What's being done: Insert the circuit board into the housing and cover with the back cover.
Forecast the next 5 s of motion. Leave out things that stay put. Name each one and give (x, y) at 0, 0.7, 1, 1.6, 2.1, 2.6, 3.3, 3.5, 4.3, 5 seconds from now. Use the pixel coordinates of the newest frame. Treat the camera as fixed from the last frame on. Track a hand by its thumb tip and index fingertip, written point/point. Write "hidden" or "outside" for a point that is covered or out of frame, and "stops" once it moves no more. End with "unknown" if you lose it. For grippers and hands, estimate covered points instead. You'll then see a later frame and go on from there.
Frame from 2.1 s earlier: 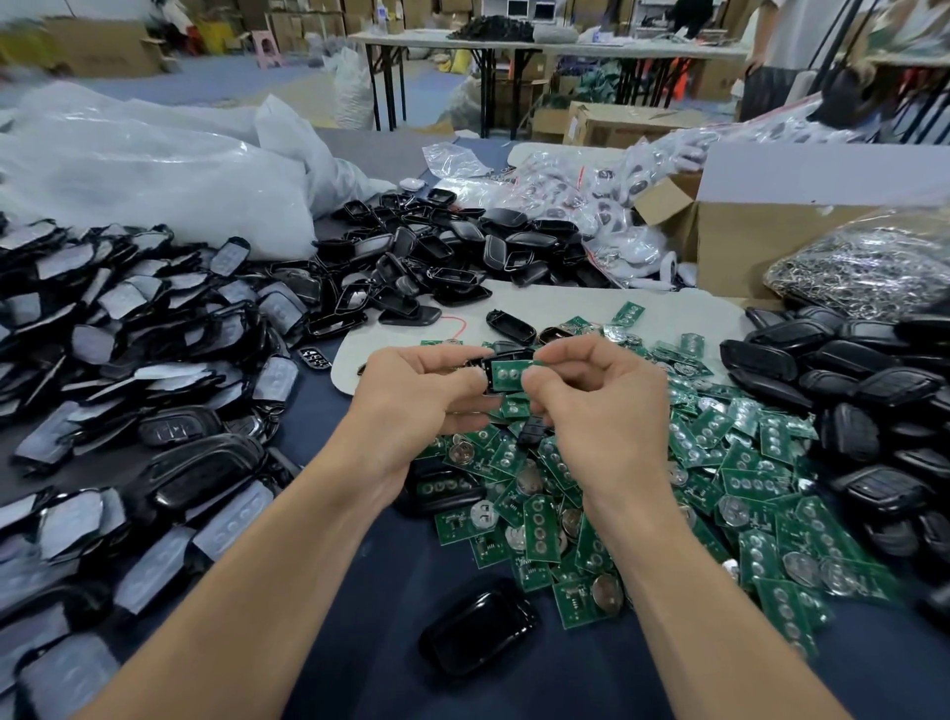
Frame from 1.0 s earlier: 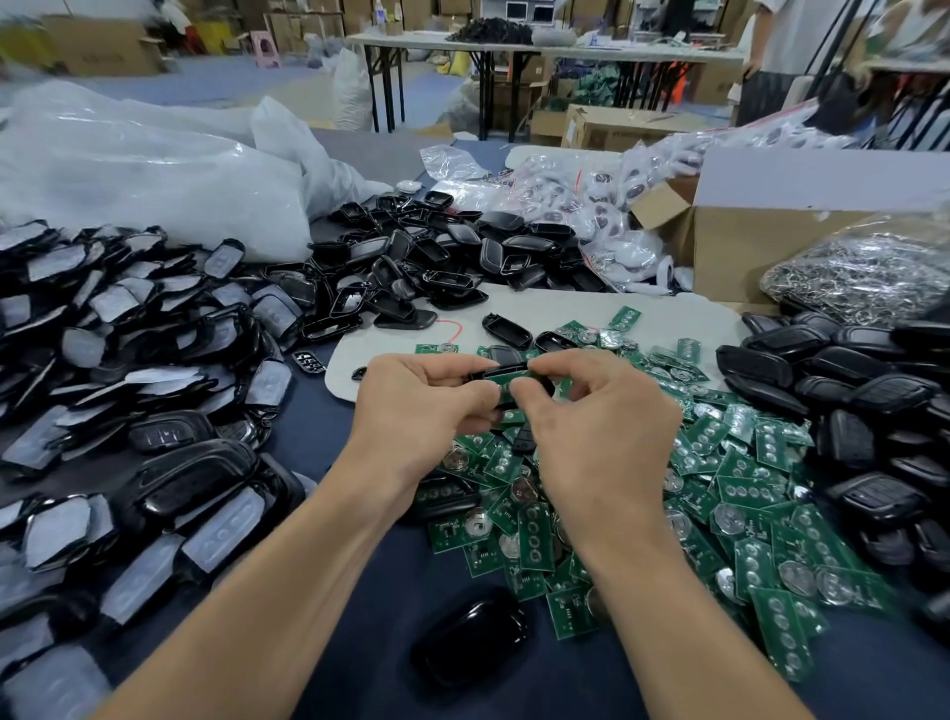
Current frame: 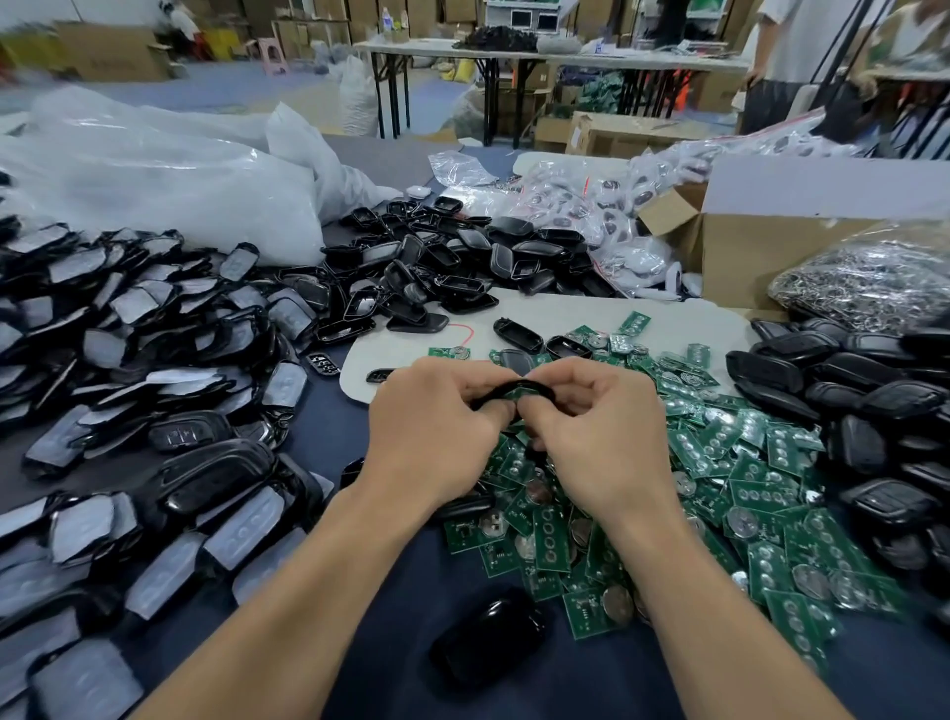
green circuit board: (514, 395) (291, 285) (215, 267) (335, 313) (501, 385) (494, 388) hidden hidden hidden hidden
black key fob housing: (514, 392) (296, 294) (223, 276) (340, 322) (500, 388) (492, 393) (469, 365) (491, 413) (452, 446) (450, 441)
black key fob cover: hidden hidden hidden (411, 372) (535, 408) (523, 429) (495, 361) (535, 409) (527, 395) (526, 379)
translucent silicone button pad: hidden hidden hidden (411, 357) (541, 403) (525, 423) hidden hidden hidden hidden
left hand: (526, 396)/(551, 341) (307, 304)/(284, 274) (240, 288)/(213, 258) (349, 324)/(322, 297) (510, 406)/(523, 369) (527, 398)/(530, 381) (506, 363)/(521, 348) (548, 410)/(566, 378) (518, 395)/(511, 390) (524, 391)/(518, 394)
right hand: (523, 399)/(517, 385) (345, 363)/(340, 365) (278, 374)/(286, 384) (401, 382)/(399, 360) (515, 438)/(525, 417) (524, 415)/(517, 409) (558, 372)/(523, 409) (552, 387)/(534, 396) (530, 395)/(540, 389) (485, 412)/(535, 377)

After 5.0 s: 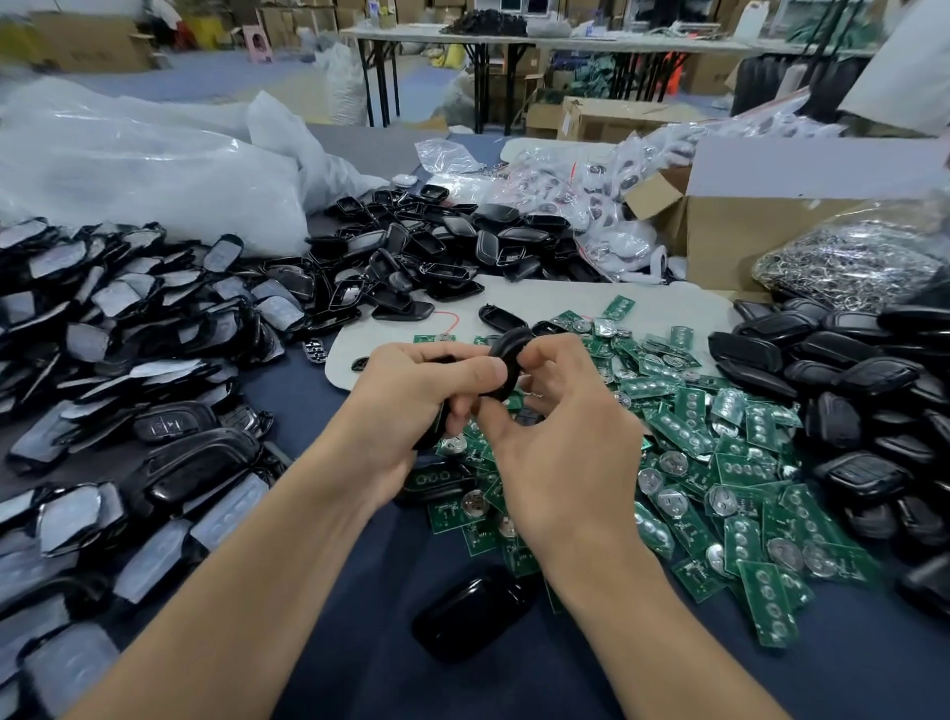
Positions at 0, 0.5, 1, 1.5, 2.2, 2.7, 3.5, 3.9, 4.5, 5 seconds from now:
green circuit board: hidden (449, 400) (467, 375) hidden hidden hidden hidden hidden hidden (495, 368)
black key fob housing: (433, 425) (449, 404) (467, 379) (481, 383) (489, 383) (490, 374) (509, 387) (507, 382) (503, 375) (498, 372)
black key fob cover: (506, 362) (521, 380) (518, 378) (504, 381) (495, 383) (494, 374) (514, 383) (509, 377) (504, 372) (532, 342)
translucent silicone button pad: hidden (516, 381) (515, 380) hidden hidden hidden hidden hidden hidden (532, 345)
left hand: (505, 374)/(499, 377) (472, 361)/(527, 371) (464, 385)/(487, 328) (479, 403)/(515, 340) (499, 394)/(500, 342) (501, 376)/(498, 323) (497, 394)/(505, 347) (495, 403)/(501, 345) (497, 406)/(507, 341) (489, 386)/(502, 344)
right hand: (466, 395)/(514, 360) (500, 422)/(521, 363) (497, 419)/(518, 373) (498, 427)/(510, 384) (500, 432)/(504, 386) (498, 423)/(495, 366) (514, 415)/(509, 353) (508, 411)/(505, 353) (504, 407)/(506, 345) (528, 381)/(522, 353)

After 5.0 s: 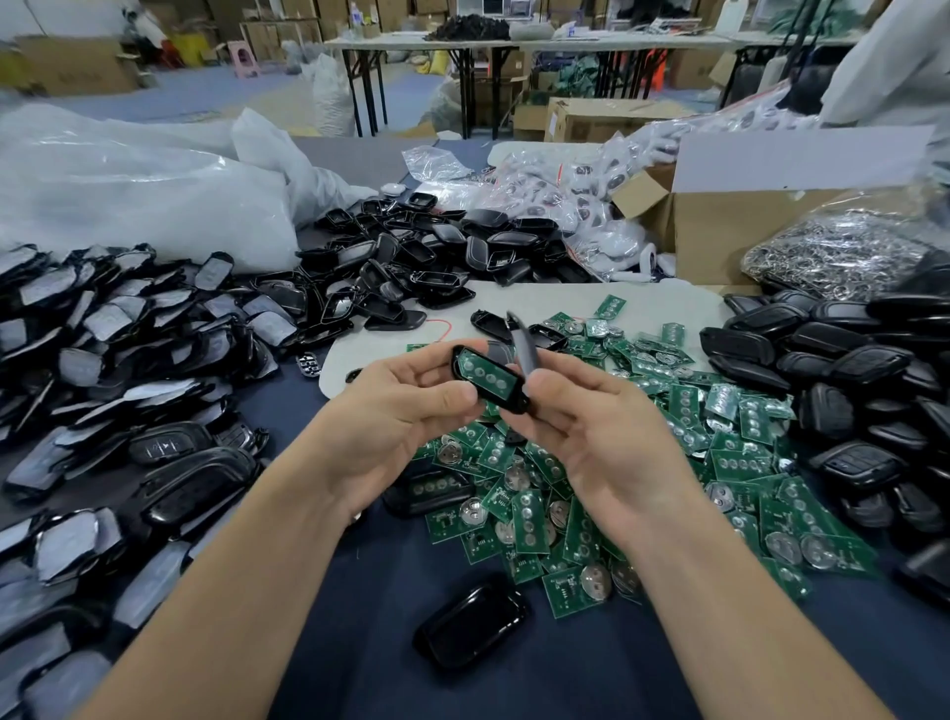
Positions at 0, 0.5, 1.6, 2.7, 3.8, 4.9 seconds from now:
green circuit board: (487, 376) (443, 389) hidden (440, 394) hidden hidden
black key fob housing: (490, 379) (445, 393) (453, 369) (440, 394) (438, 385) (436, 427)
black key fob cover: (522, 347) (524, 369) (484, 402) (508, 385) (517, 405) (511, 368)
translucent silicone button pad: (522, 350) (521, 369) (482, 403) (508, 382) (513, 404) hidden
left hand: (482, 394)/(494, 351) (434, 388)/(473, 360) (476, 385)/(474, 395) (508, 387)/(499, 374) (489, 390)/(486, 382) (493, 384)/(498, 381)
right hand: (520, 387)/(513, 359) (534, 381)/(497, 379) (488, 424)/(465, 416) (539, 382)/(526, 350) (514, 399)/(514, 391) (522, 395)/(527, 376)

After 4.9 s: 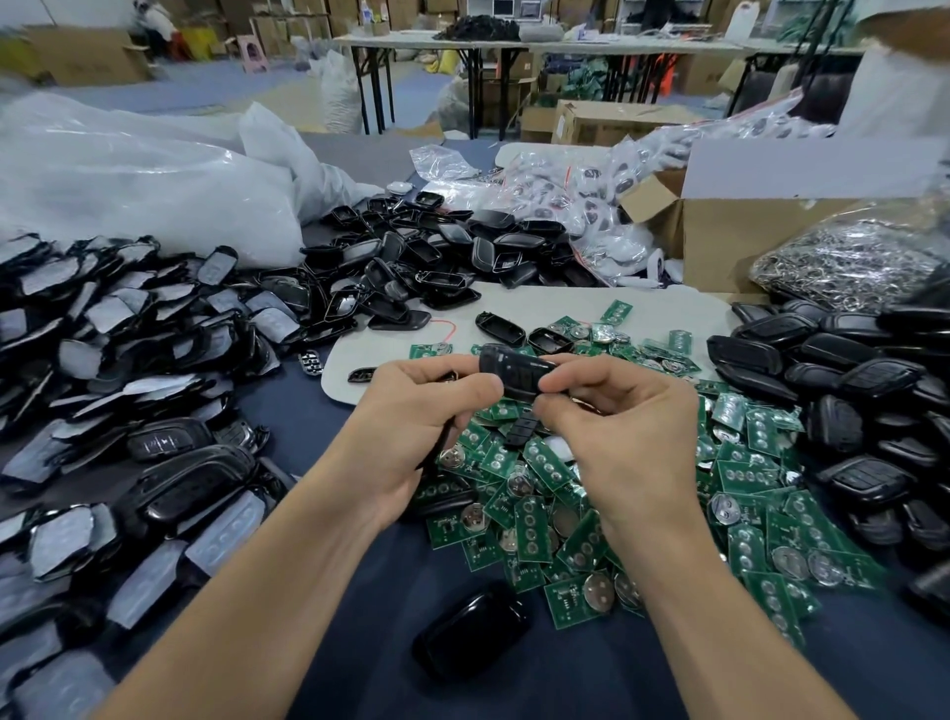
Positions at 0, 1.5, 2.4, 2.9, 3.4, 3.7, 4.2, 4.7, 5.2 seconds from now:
black key fob housing: (439, 430) (447, 388) (440, 445) (433, 440) (447, 385) (443, 386) (455, 392) (447, 387) (407, 417)
black key fob cover: (518, 373) (536, 382) (534, 376) (538, 375) (531, 383) (524, 383) (522, 389) (522, 392) (519, 384)
translucent silicone button pad: hidden (535, 380) (533, 376) (536, 375) (528, 384) (521, 384) (518, 390) (510, 393) (463, 328)
left hand: (499, 388)/(504, 386) (504, 399)/(503, 364) (497, 382)/(494, 413) (501, 382)/(470, 421) (496, 383)/(496, 400) (486, 389)/(488, 405) (505, 385)/(506, 361) (492, 379)/(498, 374) (447, 347)/(444, 346)
right hand: (528, 401)/(535, 381) (544, 396)/(538, 387) (557, 378)/(568, 342) (576, 372)/(565, 359) (543, 384)/(555, 377) (544, 401)/(541, 376) (536, 404)/(533, 393) (535, 410)/(538, 399) (548, 400)/(552, 386)

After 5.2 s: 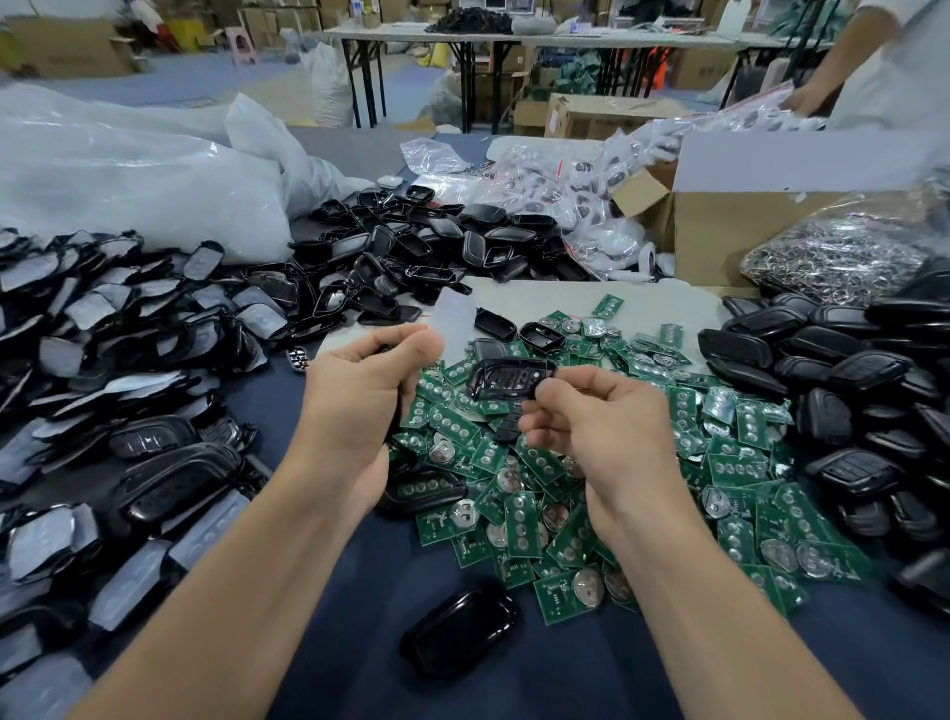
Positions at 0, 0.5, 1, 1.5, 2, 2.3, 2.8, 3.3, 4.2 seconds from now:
black key fob housing: (395, 413) (399, 411) (445, 403) (437, 394) (437, 396) (441, 402) (431, 382) (434, 391) (400, 401)
black key fob cover: (509, 379) (509, 382) (521, 372) (529, 364) (533, 365) (527, 371) (532, 383) (509, 409) (511, 376)
translucent silicone button pad: (451, 322) (462, 327) (500, 384) (502, 381) (505, 381) (506, 390) (518, 380) (499, 400) (529, 373)
left hand: (435, 342)/(432, 340) (446, 343)/(442, 345) (474, 382)/(483, 394) (477, 391)/(470, 391) (471, 387)/(482, 364) (476, 395)/(488, 369) (494, 383)/(491, 378) (486, 406)/(483, 383) (437, 344)/(451, 362)
right hand: (538, 394)/(542, 381) (538, 394)/(542, 379) (535, 392)/(540, 379) (543, 384)/(550, 371) (547, 384)/(553, 371) (543, 389)/(550, 376) (544, 393)/(546, 381) (522, 406)/(515, 384) (543, 377)/(528, 381)

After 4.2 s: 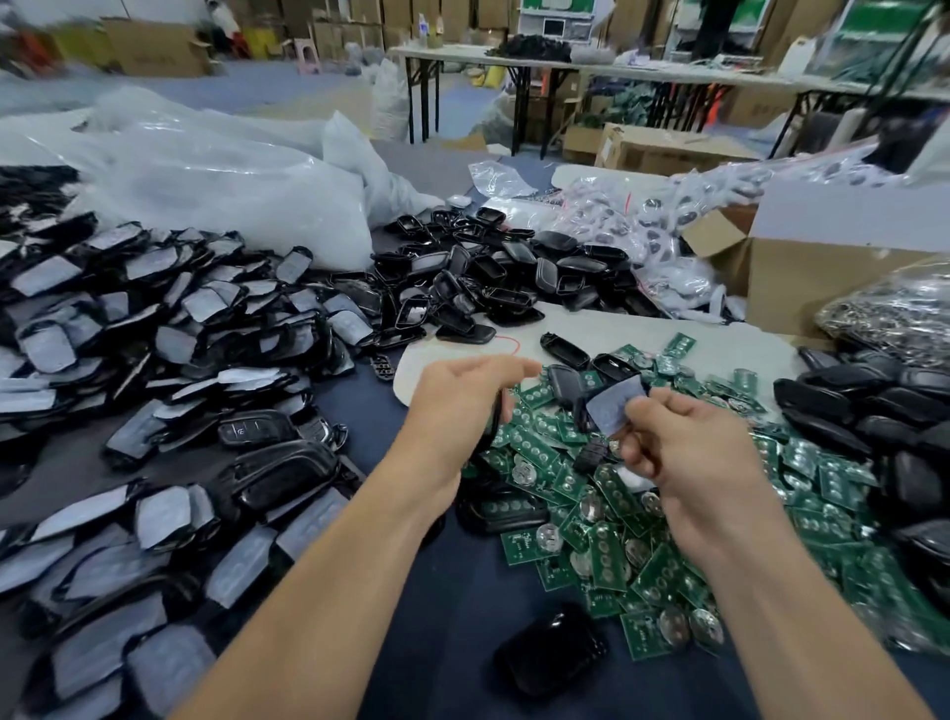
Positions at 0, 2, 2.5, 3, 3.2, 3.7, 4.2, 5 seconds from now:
green circuit board: hidden hidden hidden (519, 437) (534, 438) (528, 396) (543, 399) hidden
black key fob housing: (491, 420) (454, 365) (503, 379) (520, 439) (534, 441) (527, 405) (542, 420) (566, 412)
black key fob cover: (609, 408) (150, 318) stops
black key fob cover with silicone pad: hidden (434, 290) (574, 434) (592, 391) (607, 388) (614, 392) (571, 400) (571, 408)
left hand: (536, 370)/(541, 387) (454, 368)/(469, 356) (534, 386)/(550, 388) (564, 396)/(566, 399) (575, 387)/(593, 407) (529, 418)/(563, 360) (544, 419)/(581, 374) (548, 439)/(576, 368)
right hand: (627, 411)/(615, 413) (446, 313)/(451, 302) (592, 465)/(608, 451) (578, 434)/(580, 384) (593, 418)/(591, 380) (623, 414)/(588, 384) (563, 421)/(559, 403) (558, 425)/(573, 386)

